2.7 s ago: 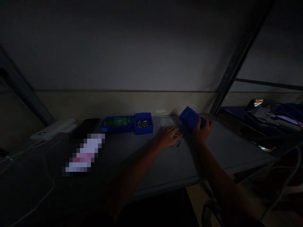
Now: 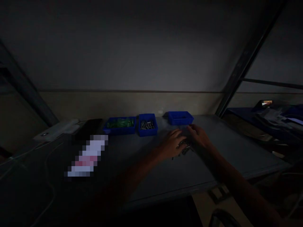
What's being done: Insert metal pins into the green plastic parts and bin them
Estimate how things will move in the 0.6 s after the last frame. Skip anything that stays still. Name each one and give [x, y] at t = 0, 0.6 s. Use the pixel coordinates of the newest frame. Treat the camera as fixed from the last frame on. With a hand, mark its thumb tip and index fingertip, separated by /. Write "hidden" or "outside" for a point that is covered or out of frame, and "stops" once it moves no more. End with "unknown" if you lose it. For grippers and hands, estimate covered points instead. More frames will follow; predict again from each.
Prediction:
pile of thin metal pins: [184, 148] [173, 138]
left hand: [186, 144]/[186, 138] [154, 136]/[155, 131]
right hand: [188, 128]/[188, 127] [168, 142]/[171, 131]

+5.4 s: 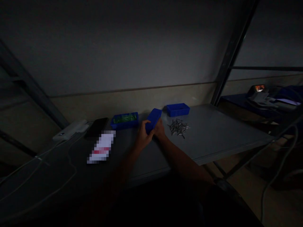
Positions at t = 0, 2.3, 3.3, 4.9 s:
blue plastic bin: [153, 120] [156, 113] [152, 112] [152, 112]
pile of thin metal pins: [178, 127] [178, 127] [178, 127] [174, 134]
left hand: [154, 129]/[150, 122] [150, 103]/[147, 103] [155, 113]/[156, 108] [135, 117]/[127, 116]
right hand: [151, 122]/[152, 120] [170, 114]/[172, 111] [161, 115]/[163, 107] [162, 125]/[161, 123]

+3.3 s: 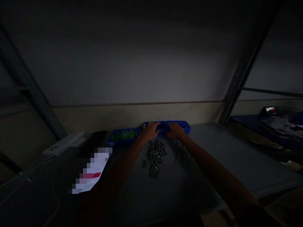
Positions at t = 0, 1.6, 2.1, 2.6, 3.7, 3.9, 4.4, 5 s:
pile of thin metal pins: [182, 151] [179, 159] [179, 158] [179, 159] [187, 175] stops
bunch of green plastic pieces: [124, 135] [130, 134] [130, 136] [131, 135] [172, 145] [177, 150] [174, 149] [174, 149]
left hand: [158, 130]/[161, 124] [137, 133]/[128, 130] [136, 138]/[128, 130] [136, 138]/[130, 131] [173, 152]/[178, 141] [179, 163]/[180, 142] [147, 136]/[148, 129] [137, 128]/[137, 126]
right hand: [166, 132]/[167, 123] [165, 146]/[164, 143] [167, 146]/[166, 144] [169, 146]/[167, 145] [180, 137]/[177, 137] [179, 136]/[175, 139] [176, 136]/[174, 142] [179, 134]/[177, 138]

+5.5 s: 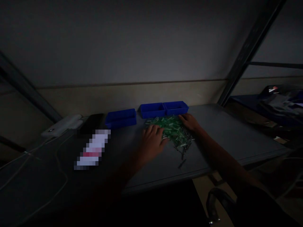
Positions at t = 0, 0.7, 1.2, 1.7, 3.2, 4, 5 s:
blue plastic bin: [176, 108] [176, 108] [176, 108] [176, 108] [180, 108] [181, 112] [181, 112]
blue plastic bin: [121, 119] [121, 119] [121, 119] [121, 119] [129, 115] [129, 119] [129, 119]
pile of metal sleeves: [152, 135] [152, 138] [155, 141] [154, 146] [151, 143] stops
bunch of green plastic pieces: [172, 129] [170, 128] [173, 131] [171, 138] [164, 137] stops
left hand: [170, 141]/[167, 132] [191, 154]/[189, 139] [167, 125]/[162, 119] [166, 127]/[162, 122] [146, 118]/[144, 110] [158, 203]/[159, 194] [158, 216]/[157, 205]
right hand: [179, 116]/[179, 119] [180, 113]/[180, 115] [172, 116]/[172, 118] [168, 121]/[170, 123] [167, 115]/[164, 110] [166, 116]/[167, 111] [170, 124]/[170, 119]

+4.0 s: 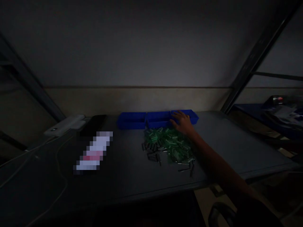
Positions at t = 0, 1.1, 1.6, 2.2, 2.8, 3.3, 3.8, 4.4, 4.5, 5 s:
small green plastic piece: hidden hidden hidden hidden [148, 117] [149, 128] [151, 128] [146, 128] [147, 129] [148, 124]
left hand: [158, 215]/[160, 204] outside/[156, 215] unknown
right hand: [170, 121]/[170, 116] [174, 130]/[174, 125] [200, 136]/[199, 137] [182, 123]/[181, 125] [156, 111]/[155, 115] [150, 125]/[151, 122] [154, 129]/[149, 126] [147, 131]/[152, 131] [149, 129]/[156, 131] [156, 126]/[154, 126]

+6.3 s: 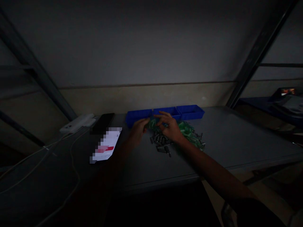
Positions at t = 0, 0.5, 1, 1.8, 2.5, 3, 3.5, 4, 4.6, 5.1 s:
small green plastic piece: [152, 124] [147, 121] [142, 118] [142, 118] [142, 118] hidden hidden hidden hidden hidden
small green plastic piece: hidden hidden [157, 128] [155, 122] [154, 123] [156, 117] [151, 122] [137, 114] [136, 119] [136, 119]
small green plastic piece: hidden hidden hidden hidden hidden hidden hidden hidden [165, 126] [153, 123]
right hand: [160, 125]/[156, 127] [164, 118]/[162, 117] [163, 128]/[159, 121] [158, 116]/[159, 122] [163, 122]/[159, 121] [161, 115]/[161, 123] [158, 124]/[152, 123] [165, 122]/[158, 119] [166, 128]/[164, 126] [159, 122]/[156, 124]

